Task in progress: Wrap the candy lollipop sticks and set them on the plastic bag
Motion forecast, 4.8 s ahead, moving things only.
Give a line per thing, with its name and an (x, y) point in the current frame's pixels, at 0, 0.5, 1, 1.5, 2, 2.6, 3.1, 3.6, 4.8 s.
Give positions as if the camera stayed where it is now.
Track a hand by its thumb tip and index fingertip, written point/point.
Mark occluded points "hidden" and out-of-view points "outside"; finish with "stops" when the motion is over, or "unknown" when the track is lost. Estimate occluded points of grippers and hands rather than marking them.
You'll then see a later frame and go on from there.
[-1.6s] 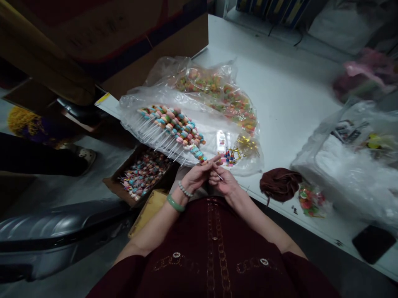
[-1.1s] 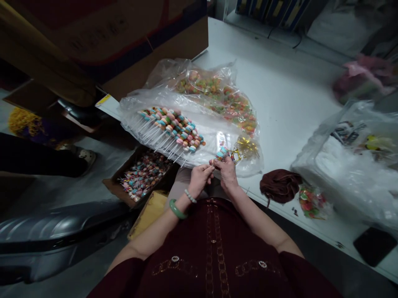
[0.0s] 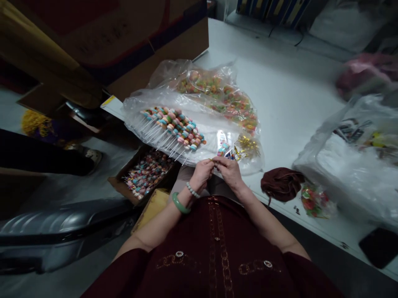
wrapped pastel candy lollipop stick: (221, 153) (215, 152) (224, 162) (211, 168) (199, 172) (201, 181) hidden hidden hidden
clear printed candy wrapper: hidden hidden hidden hidden hidden hidden (224, 149) (215, 154) (176, 159)
left hand: (217, 162)/(212, 168) (214, 158)/(210, 166) (216, 169)/(214, 175) (206, 170)/(206, 174) (200, 168)/(203, 172) (193, 184)/(196, 178) (173, 169)/(174, 164) (215, 157)/(212, 159) (179, 160)/(179, 155)
right hand: (217, 164)/(213, 161) (214, 164)/(215, 161) (211, 174)/(210, 163) (210, 169)/(213, 172) (206, 178)/(205, 177) (196, 178)/(199, 184) (228, 152)/(227, 153) (217, 163)/(216, 161) (209, 159)/(208, 162)

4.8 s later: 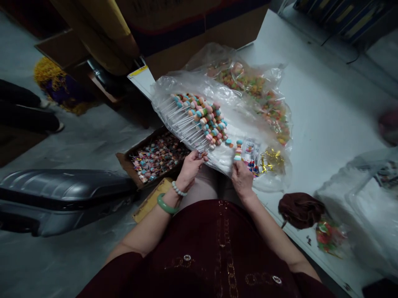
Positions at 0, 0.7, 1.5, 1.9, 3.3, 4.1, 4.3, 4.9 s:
clear printed candy wrapper: (203, 157) (229, 140) (229, 157) (233, 166) (239, 177) (240, 168) (235, 165) (232, 158)
pastel candy lollipop stick with blue ends: (238, 153) (248, 162) (239, 173) (240, 179) (260, 170) (257, 161) (254, 162) (250, 172)
left hand: (207, 159)/(207, 154) (231, 145)/(230, 145) (238, 154)/(234, 155) (242, 166)/(239, 163) (246, 165)/(247, 165) (250, 170)/(243, 171) (235, 158)/(233, 162) (229, 153)/(231, 155)
right hand: (234, 165)/(231, 167) (251, 173)/(249, 177) (247, 190)/(245, 192) (246, 192)/(243, 195) (243, 179)/(245, 179) (247, 172)/(247, 172) (257, 176)/(251, 174) (260, 189)/(254, 183)

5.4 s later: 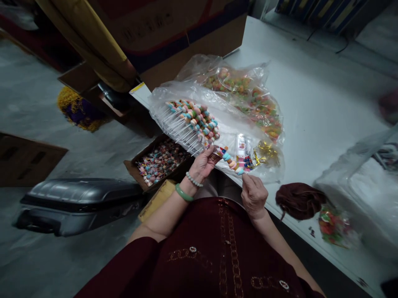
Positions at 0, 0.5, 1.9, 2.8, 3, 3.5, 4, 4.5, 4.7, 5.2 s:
clear printed candy wrapper: (215, 151) (220, 156) (223, 152) (222, 149) (220, 147) (224, 148) (221, 148) (224, 147) (221, 148) (223, 151)
pastel candy lollipop stick with blue ends: (232, 163) (229, 165) (228, 160) (226, 157) (223, 154) stops
left hand: (215, 146)/(215, 147) (221, 149)/(222, 152) (224, 154)/(225, 151) (222, 146)/(222, 146) (221, 139)/(221, 140) (224, 141)/(225, 149) (223, 141)/(223, 150) (226, 144)/(225, 144) (221, 134)/(222, 139) (221, 139)/(224, 145)
right hand: (246, 182)/(240, 174) (242, 179)/(237, 175) (233, 171)/(233, 169) (229, 170)/(231, 167) (227, 169)/(229, 167) (229, 167)/(229, 167) (232, 164)/(229, 165) (229, 164)/(229, 165) stops

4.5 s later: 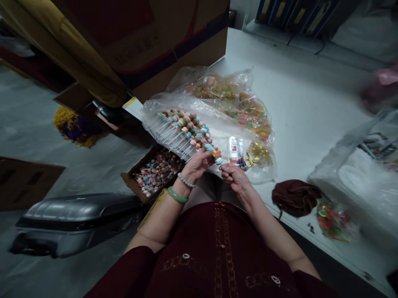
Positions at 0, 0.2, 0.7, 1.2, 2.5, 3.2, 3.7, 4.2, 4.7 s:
clear printed candy wrapper: (214, 151) (211, 153) (214, 155) (216, 154) (213, 155) (208, 160) (226, 158) (218, 156) (230, 155)
pastel candy lollipop stick with blue ends: (215, 156) (214, 157) (215, 157) (216, 155) (212, 155) (209, 161) (225, 159) (217, 157) (229, 155)
gold twist tie: hidden hidden hidden hidden hidden hidden hidden (252, 158) (244, 159)
left hand: (215, 148)/(215, 148) (210, 140)/(212, 143) (211, 143)/(214, 149) (214, 146)/(217, 150) (217, 157)/(224, 159) (219, 169)/(220, 170) (218, 169)/(217, 175) (215, 165)/(214, 170) (228, 164)/(224, 170)
right hand: (220, 167)/(221, 169) (218, 167)/(220, 168) (221, 166)/(221, 169) (219, 163)/(218, 166) (212, 164)/(216, 170) (217, 170)/(217, 173) (230, 158)/(228, 160) (252, 159)/(248, 157) (232, 164)/(228, 165)

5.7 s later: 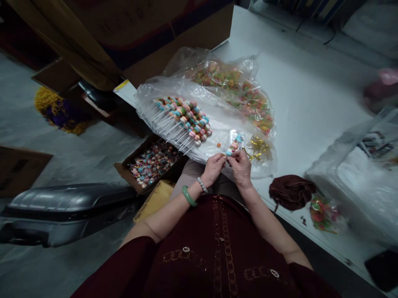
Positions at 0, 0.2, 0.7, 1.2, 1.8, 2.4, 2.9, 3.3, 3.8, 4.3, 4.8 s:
clear printed candy wrapper: (234, 147) (235, 152) (226, 212) (208, 185) hidden hidden hidden hidden hidden hidden hidden
pastel candy lollipop stick with blue ends: (233, 147) (234, 153) (226, 212) (208, 185) hidden hidden hidden hidden hidden hidden hidden
clear printed candy wrapper: hidden hidden hidden hidden hidden (236, 148) (227, 155) (218, 162) (189, 160) (161, 150) (158, 151)
left hand: (229, 156)/(225, 163) (230, 161)/(224, 169) (219, 188)/(212, 186) (216, 164)/(219, 181) (176, 177)/(174, 175) (218, 164)/(219, 166) (233, 150)/(228, 152) (222, 156)/(223, 157) (189, 153)/(193, 158) (168, 150)/(171, 155) (169, 151)/(170, 153)
right hand: (227, 156)/(232, 157) (226, 166)/(228, 155) (221, 186)/(220, 190) (215, 171)/(217, 175) (207, 175)/(205, 177) (241, 150)/(238, 151) (232, 158)/(233, 158) (223, 165)/(226, 168) (193, 161)/(199, 168) (180, 142)/(184, 144) (190, 150)/(195, 152)

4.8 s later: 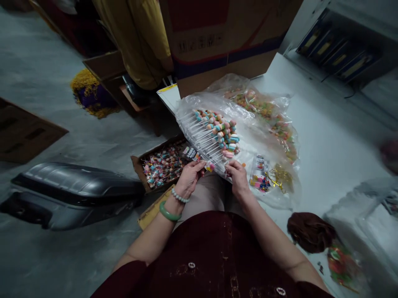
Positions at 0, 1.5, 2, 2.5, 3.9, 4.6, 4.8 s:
clear printed candy wrapper: (196, 159) (251, 198) (247, 194) (243, 177) (237, 181) stops
pastel candy lollipop stick with pink end: (231, 152) (250, 206) (249, 203) (248, 194) (243, 194) (244, 194) (241, 193)
left hand: (207, 162)/(205, 163) (256, 202)/(251, 201) (254, 196)/(249, 198) (244, 190)/(243, 180) (242, 181)/(239, 179) (245, 185)/(239, 189) (244, 184)/(239, 187)
right hand: (226, 165)/(228, 168) (257, 228)/(251, 224) (253, 219)/(246, 215) (251, 207)/(246, 206) (248, 207)/(246, 210) (249, 208)/(243, 211) (246, 207)/(241, 208)

